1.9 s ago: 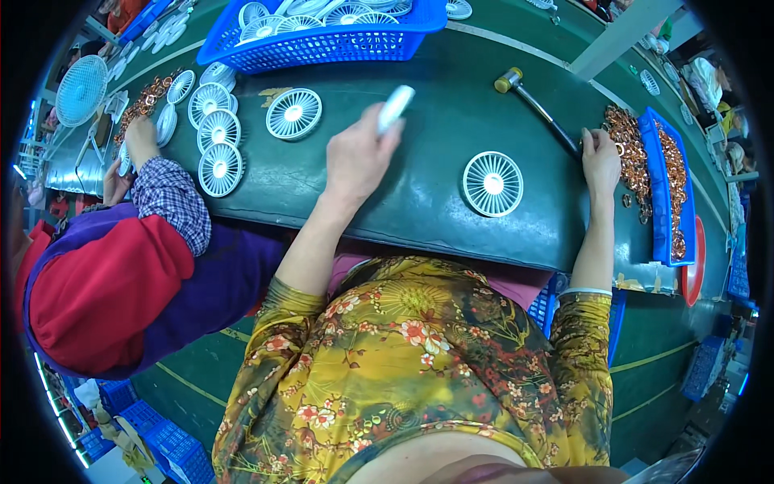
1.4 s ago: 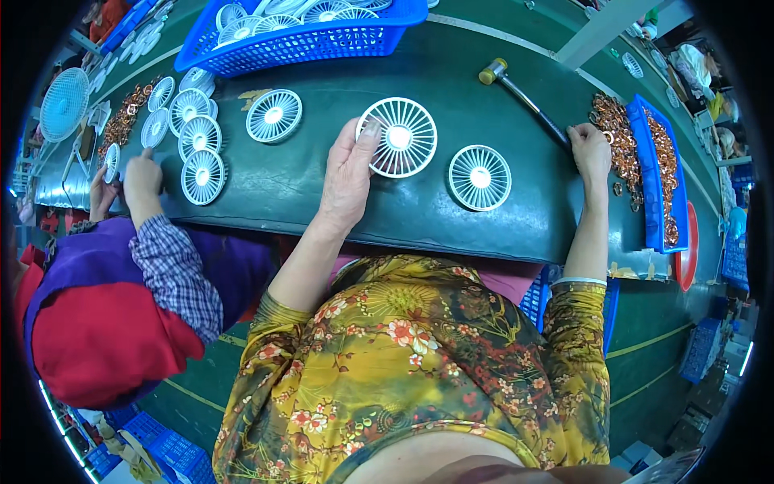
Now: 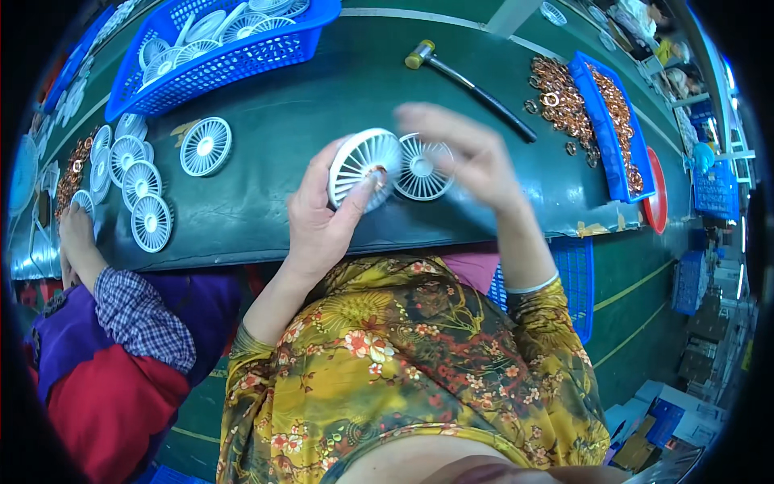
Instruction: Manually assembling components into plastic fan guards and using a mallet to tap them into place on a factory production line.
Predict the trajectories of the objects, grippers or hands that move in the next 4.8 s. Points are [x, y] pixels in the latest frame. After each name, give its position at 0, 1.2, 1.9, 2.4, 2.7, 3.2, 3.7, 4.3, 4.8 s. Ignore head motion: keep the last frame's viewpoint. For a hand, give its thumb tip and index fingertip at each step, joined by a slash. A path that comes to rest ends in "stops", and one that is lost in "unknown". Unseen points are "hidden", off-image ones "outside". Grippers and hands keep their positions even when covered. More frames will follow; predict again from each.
round white fan guard: [365, 169] [355, 153] stops
round white fan guard: [206, 146] [297, 111] [294, 159] stops
round white fan guard: hidden hidden hidden [189, 138] [192, 147] [244, 127] stops
round white fan guard: [151, 223] [151, 223] [151, 223] [151, 223] [151, 223] [151, 223] [221, 186] [313, 156] [346, 201]
small copper ring: hidden [440, 98] hidden hidden hidden hidden [388, 141] [323, 162] [350, 170]
left hand: [366, 177]/[348, 136] [301, 128]/[289, 117] [308, 189]/[295, 161] [240, 172]/[228, 162] [230, 144]/[194, 133] [206, 190]/[164, 185] [201, 199]/[205, 184] [308, 184]/[293, 159] [345, 210]/[332, 161]
right hand: [434, 144]/[418, 122] [443, 113]/[450, 105] [448, 103]/[456, 106] [438, 92]/[444, 92] [439, 98]/[445, 98] [450, 106]/[454, 103] [387, 160]/[392, 155] [330, 173]/[331, 151] [362, 220]/[340, 189]

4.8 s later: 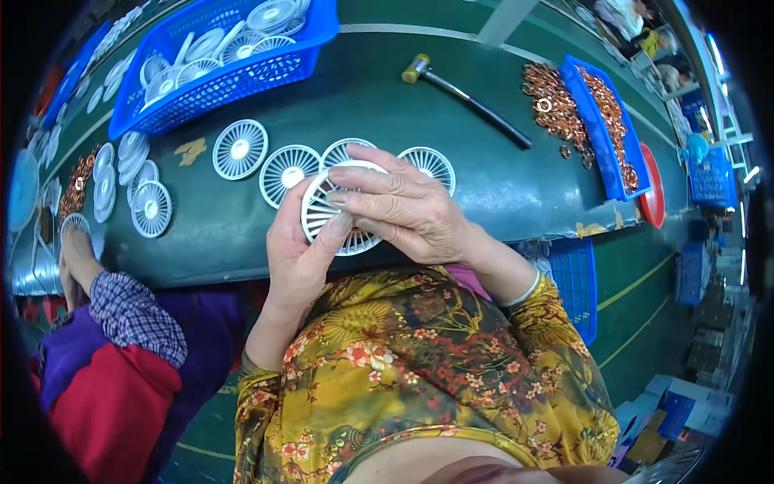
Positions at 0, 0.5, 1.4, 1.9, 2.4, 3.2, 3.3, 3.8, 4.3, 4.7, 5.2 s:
round white fan guard: [343, 209] [368, 189] [388, 191] [389, 185] [374, 184] [379, 211] [381, 211] [403, 197] [496, 207] [460, 177] [460, 177]
round white fan guard: [151, 208] [151, 208] [151, 208] [151, 208] [151, 208] [151, 208] [151, 208] [151, 208] [151, 208] [151, 208] [145, 189]
small copper ring: [346, 181] [374, 188] [400, 193] [399, 187] [383, 183] [391, 215] [392, 219] [406, 212] hidden hidden hidden
left hand: [343, 217]/[329, 173] [352, 188]/[360, 161] [368, 184]/[375, 169] [384, 201]/[378, 189] [369, 198]/[357, 187] [379, 209]/[380, 176] [380, 208]/[378, 177] [397, 209]/[388, 177] [477, 225]/[502, 209] [290, 151]/[272, 121] [155, 207]/[135, 202]
right hand: [360, 227]/[337, 197] [368, 203]/[373, 177] [400, 215]/[408, 200] [394, 198]/[406, 196] [383, 194]/[386, 193] [385, 226]/[377, 205] [395, 215]/[380, 189] [402, 196]/[403, 181] [551, 133]/[565, 136] [561, 134]/[559, 148] [555, 139]/[563, 143]

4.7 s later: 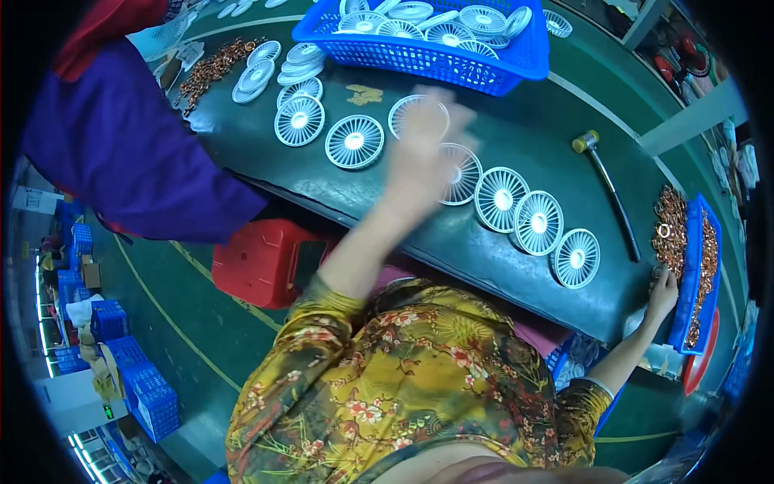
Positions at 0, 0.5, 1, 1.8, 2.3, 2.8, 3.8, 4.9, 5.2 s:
yellow-headed mallet: [611, 191] [611, 191] [611, 191] [611, 191] [611, 191] [611, 191] [611, 191] [635, 291] [658, 294]
round white fan guard: [299, 121] [298, 98] [282, 120] [505, 202] [511, 221] [510, 256] [522, 247] [600, 241] [601, 247]
small copper ring: hidden hidden hidden [511, 209] [516, 235] [521, 265] [521, 254] hidden hidden
left hand: [465, 150]/[465, 116] [299, 118]/[281, 102] [278, 121]/[265, 114] [489, 193]/[496, 180] [506, 223]/[504, 190] [508, 266]/[512, 218] [517, 258]/[519, 219] [584, 255]/[605, 247] [592, 275]/[609, 254]
right hand: [663, 265]/[655, 275] [657, 266]/[661, 274] [654, 267]/[658, 274] [508, 226]/[518, 222] [512, 237]/[522, 217] [521, 276]/[528, 240] [528, 252]/[541, 203] [640, 320]/[626, 328] [652, 329]/[647, 322]

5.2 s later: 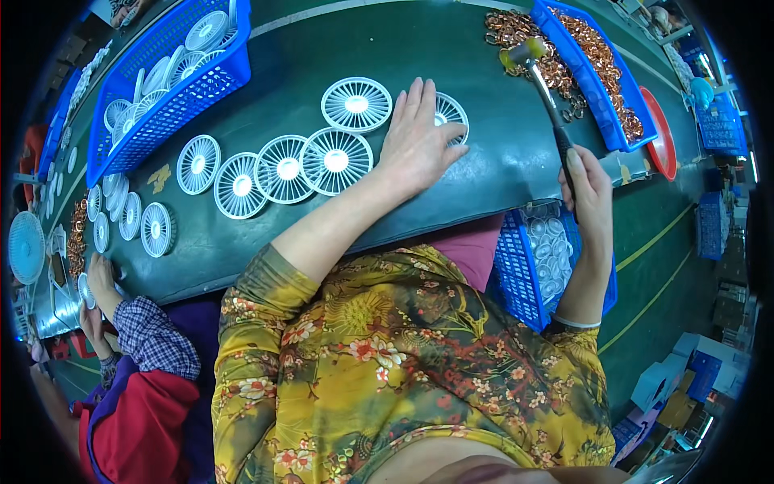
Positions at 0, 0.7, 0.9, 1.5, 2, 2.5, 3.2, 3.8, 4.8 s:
yellow-headed mallet: [553, 115] [474, 151] [496, 155] [492, 111] [442, 132] [499, 125] [422, 163] [371, 200] [336, 200]
round white fan guard: [336, 161] [336, 161] [336, 161] [336, 161] [336, 161] [353, 152] [422, 142] stops
round white fan guard: [287, 168] [287, 168] [287, 168] [287, 168] [287, 168] [287, 168] [306, 165] [334, 52] [334, 52]
round white fan guard: [242, 185] [242, 185] [242, 185] [242, 185] [242, 185] [242, 185] [242, 185] [249, 181] [301, 158]
round white fan guard: [357, 104] [357, 104] [357, 104] [391, 103] [379, 78] stops
round white fan guard: [443, 121] [446, 119] [441, 84] stops
left hand: [460, 152]/[460, 120] [460, 150]/[408, 65] [440, 160]/[418, 72] [403, 133]/[369, 50] [379, 155]/[349, 63] [374, 180]/[346, 91] [317, 194]/[277, 109] [272, 200]/[226, 135] [235, 171]/[201, 127]
right hand: [572, 153]/[562, 150] [515, 183]/[511, 158] [537, 200]/[531, 179] [511, 165]/[507, 134] [485, 165]/[476, 142] [519, 196]/[514, 156] [472, 209]/[455, 177] [425, 222]/[408, 195] [381, 214]/[368, 190]

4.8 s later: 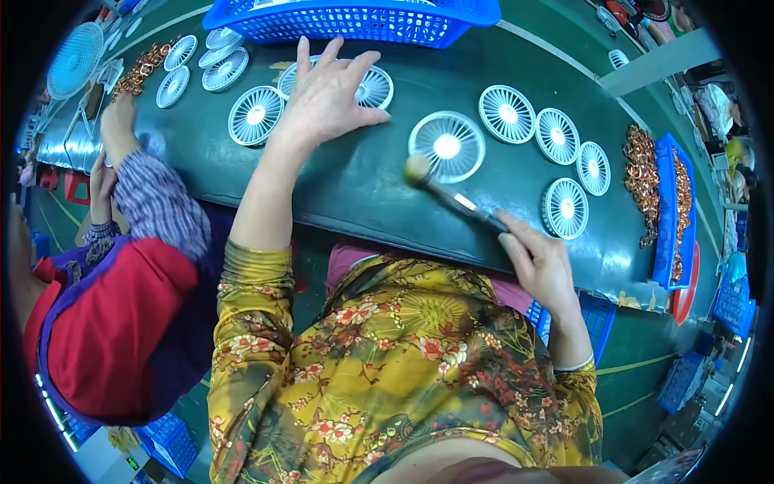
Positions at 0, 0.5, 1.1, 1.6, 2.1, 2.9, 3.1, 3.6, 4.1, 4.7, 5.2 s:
yellow-headed mallet: [462, 203] [442, 166] [455, 141] [435, 148] [332, 149] [547, 170] [539, 124] [550, 12] [573, 27] [572, 40] [505, 146]
round white fan guard: [566, 208] [566, 208] [566, 208] [566, 208] [566, 208] [557, 200] [551, 154] [549, 53] [539, 12] hidden hidden
round white fan guard: [446, 146] [505, 103] [505, 103] [505, 103] [505, 103] [505, 103] [487, 67] outside hidden hidden hidden
round white fan guard: [366, 88] [408, 141] [426, 106] [426, 106] [426, 106] [496, 127] [526, 141] hidden hidden hidden hidden
round white fan guard: [556, 136] [556, 136] [556, 136] [556, 136] [556, 136] [556, 136] [548, 94] [544, 1] hidden hidden hidden
round white fan guard: [593, 168] [593, 168] [593, 168] [593, 168] [593, 168] [593, 165] [576, 123] [550, 33] hidden hidden hidden
round white fan guard: [256, 115] [256, 115] [256, 115] [256, 115] [296, 133] [401, 100] [447, 91] outside hidden hidden hidden
round white fan guard: [299, 79] [299, 79] [347, 109] [367, 113] [367, 113] [443, 111] [495, 107] hidden hidden hidden hidden
round white fan guard: hidden hidden hidden hidden hidden hidden hidden hidden [254, 104] [254, 104] [379, 130]
left hand: [381, 115]/[377, 53] [425, 176]/[390, 80] [369, 139]/[330, 65] [303, 123]/[239, 71] [324, 153]/[252, 95] [431, 191]/[440, 107] [469, 179]/[487, 112] [515, 17]/[518, 1] [543, 42]/[539, 27] [424, 80]/[427, 64] [397, 157]/[370, 89]
right hand: [504, 240]/[502, 214] [493, 213]/[492, 185] [497, 197]/[495, 168] [475, 192]/[471, 168] [392, 177]/[388, 153] [560, 212]/[575, 204] [554, 159]/[568, 154] [562, 44]/[574, 46] [574, 49]/[582, 57] [571, 59]/[583, 67] [531, 184]/[529, 172]

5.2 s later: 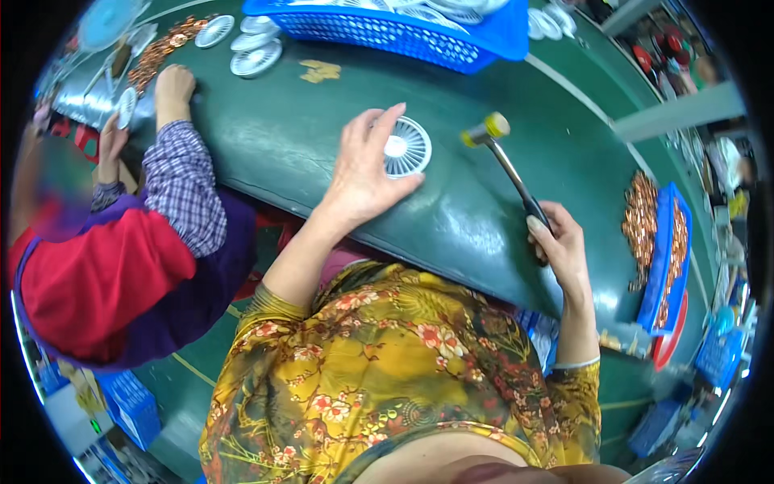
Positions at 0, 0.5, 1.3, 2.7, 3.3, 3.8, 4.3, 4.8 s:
yellow-headed mallet: [515, 179] [471, 175] [477, 177] [549, 191] [612, 203] [627, 162] stops
large blue plastic basket: [393, 27] [393, 27] [393, 27] [393, 27] [393, 27] [393, 27] outside outside
round white fan guard: [400, 146] [428, 161] [481, 179] [461, 174] [560, 46] [546, 34] hidden hidden
round white fan guard: hidden hidden [289, 96] [320, 139] stops
heap of white fan guards: [411, 10] [411, 10] [411, 10] [411, 10] [411, 10] [411, 10] outside outside
left hand: [413, 173]/[398, 105] [424, 171]/[397, 88] [305, 125]/[292, 116] [466, 209]/[472, 155] [587, 105]/[597, 61] [409, 126]/[400, 90] [328, 59]/[289, 44] outside
right hand: [534, 218]/[533, 206] [513, 224]/[511, 201] [524, 218]/[523, 201] [558, 232]/[561, 221] [598, 238]/[604, 232] [556, 115]/[557, 102] [510, 30]/[507, 21] [546, 50]/[553, 36]

